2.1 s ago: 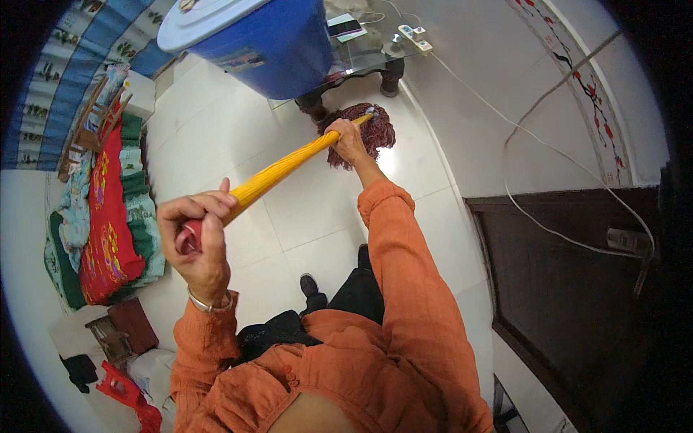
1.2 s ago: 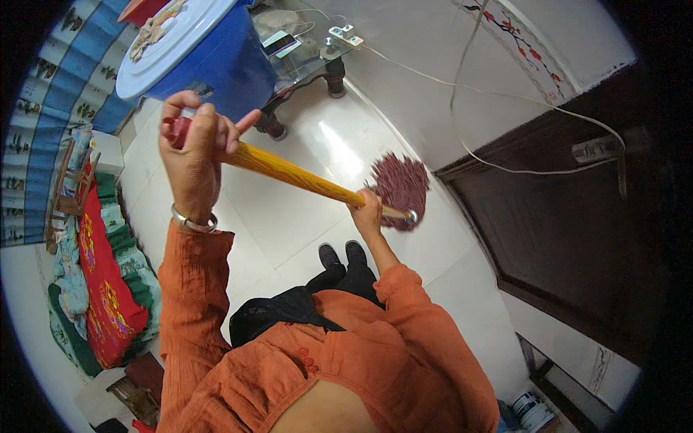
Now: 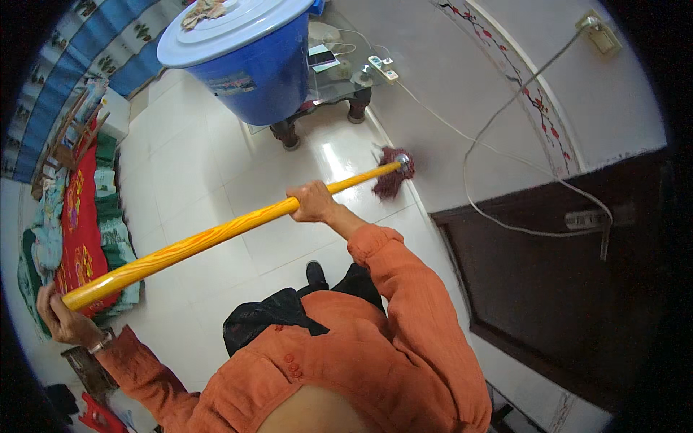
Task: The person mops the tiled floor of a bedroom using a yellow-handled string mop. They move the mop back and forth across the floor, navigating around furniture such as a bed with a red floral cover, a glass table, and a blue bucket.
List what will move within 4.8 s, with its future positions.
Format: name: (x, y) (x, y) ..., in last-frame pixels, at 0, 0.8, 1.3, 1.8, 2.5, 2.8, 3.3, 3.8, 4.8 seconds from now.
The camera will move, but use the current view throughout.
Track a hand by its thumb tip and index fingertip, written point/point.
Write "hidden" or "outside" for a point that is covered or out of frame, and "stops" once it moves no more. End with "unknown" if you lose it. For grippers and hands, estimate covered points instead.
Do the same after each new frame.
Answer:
yellow-handled string mop: (336, 187) (358, 195) (371, 221) (360, 155) (374, 170) (369, 182) (386, 172) (405, 179) (409, 299)
left hand: (48, 298)/(46, 283) (190, 247)/(194, 269) (61, 276)/(76, 291) (101, 339)/(112, 332) (319, 295)/(307, 285) (361, 270)/(349, 256) (380, 295)/(368, 275) (413, 314)/(394, 295) outside
right hand: (291, 206)/(295, 200) (348, 202)/(348, 201) (323, 243)/(323, 237) (322, 185)/(324, 181) (349, 182)/(349, 180) (355, 171)/(358, 171) (364, 181)/(366, 181) (378, 196)/(381, 195) (385, 339)/(382, 334)

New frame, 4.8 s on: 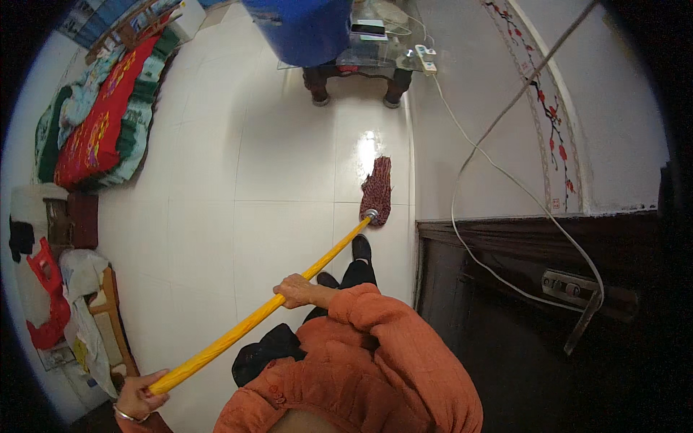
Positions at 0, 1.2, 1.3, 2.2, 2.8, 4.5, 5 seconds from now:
yellow-handled string mop: (316, 268) (322, 222) (305, 237) (321, 138) (333, 136) (369, 106) (372, 98)
left hand: (168, 396)/(165, 374) (199, 338)/(195, 312) (186, 351)/(177, 333) (303, 244)/(295, 225) (269, 233)/(273, 216) (352, 183)/(342, 169) (318, 208)/(317, 197)
right hand: (282, 301)/(282, 295) (309, 248)/(307, 246) (292, 265)/(291, 262) (323, 161)/(320, 159) (313, 168)/(316, 162) (359, 146)/(369, 144) (367, 123)/(376, 113)

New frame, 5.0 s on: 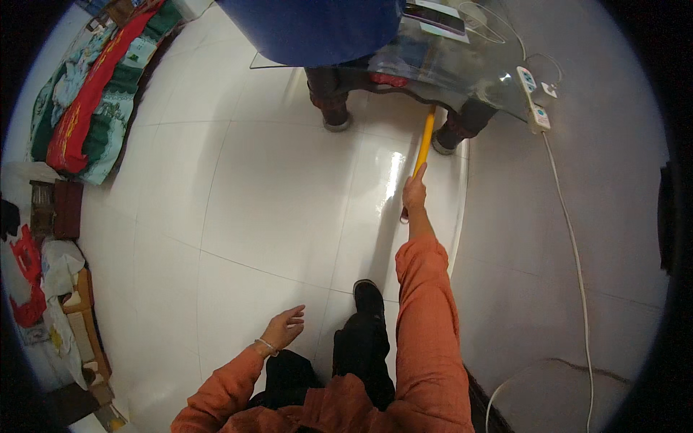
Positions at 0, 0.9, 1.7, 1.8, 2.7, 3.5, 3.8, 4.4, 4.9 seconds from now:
yellow-handled string mop: (426, 141) (332, 307) (218, 414) (218, 422) outside hidden hidden (85, 383) (57, 355)
left hand: (301, 327)/(303, 306) outside/(262, 407) outside unknown
right hand: (410, 180)/(427, 166) (269, 400)/(293, 384) (210, 397)/(212, 395) (204, 400)/(207, 399) (278, 373)/(290, 382) (185, 423)/(201, 428) (180, 409)/(189, 418) (192, 274)/(200, 282) (117, 291)/(114, 290)

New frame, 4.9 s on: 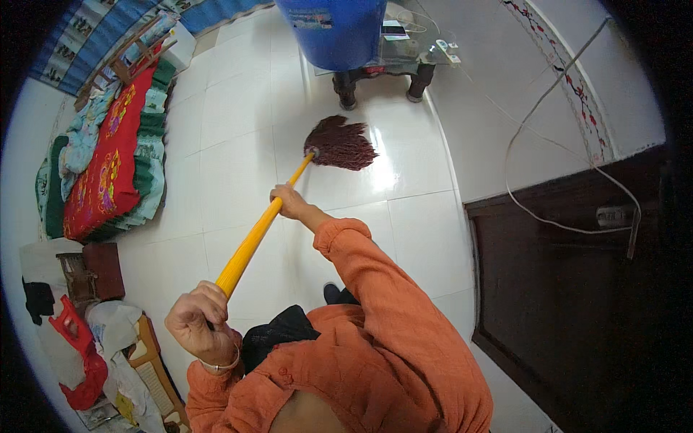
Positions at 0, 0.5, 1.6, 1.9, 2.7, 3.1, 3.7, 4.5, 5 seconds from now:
yellow-handled string mop: (275, 207) (270, 284) (479, 346) (494, 336) (386, 276) (276, 221) (314, 308) (431, 431) (365, 412)
left hand: (179, 311)/(211, 319) (142, 412)/(140, 392) (535, 432)/(578, 419) unknown
right hand: (275, 204)/(275, 202) (267, 269)/(269, 262) (439, 293)/(439, 295) (450, 294)/(447, 303) (375, 253)/(376, 262) (282, 200)/(286, 211) (294, 271)/(300, 269) (421, 388)/(423, 392) (369, 374)/(371, 378)

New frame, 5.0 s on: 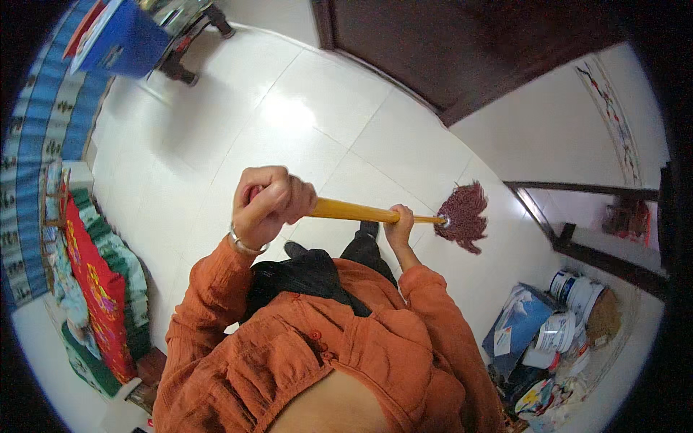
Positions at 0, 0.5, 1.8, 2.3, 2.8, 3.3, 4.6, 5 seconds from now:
yellow-handled string mop: (386, 216) (202, 225) (313, 290) (386, 300) (257, 307) (159, 296) (306, 374) (297, 381)
left hand: (277, 183)/(272, 207) (94, 296)/(105, 305) (130, 362)/(149, 365) (347, 300)/(330, 305) (170, 358)/(165, 350) (116, 380)/(121, 381) (242, 409)/(236, 404) (223, 426)/(216, 414)
right hand: (385, 210)/(390, 212) (234, 207)/(235, 206) (308, 268)/(311, 262) (389, 283)/(389, 276) (302, 272)/(302, 269) (189, 265)/(187, 263) (327, 342)/(330, 339) (313, 342)/(314, 339)

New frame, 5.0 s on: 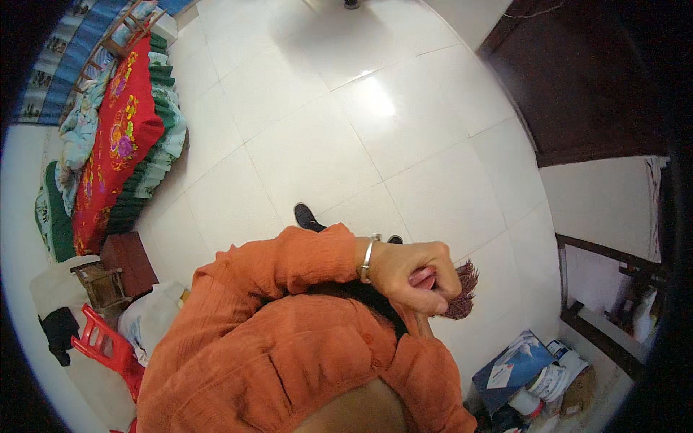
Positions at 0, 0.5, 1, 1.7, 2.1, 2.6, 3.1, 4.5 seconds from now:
yellow-handled string mop: (455, 290) (259, 163) (202, 122) (293, 194) (378, 228) (344, 185) (261, 58) (171, 59)
left hand: (440, 312)/(413, 287) (113, 167)/(113, 170) (81, 170)/(90, 187) (97, 170)/(109, 186) (330, 134)/(316, 151) (264, 63)/(251, 89) (148, 32)/(149, 43) (130, 28)/(136, 38)
right hand: (415, 276)/(416, 273) (301, 174)/(303, 171) (224, 135)/(224, 130) (306, 196)/(306, 191) (387, 235)/(388, 233) (369, 195)/(373, 195) (312, 85)/(313, 84) (192, 98)/(191, 91)

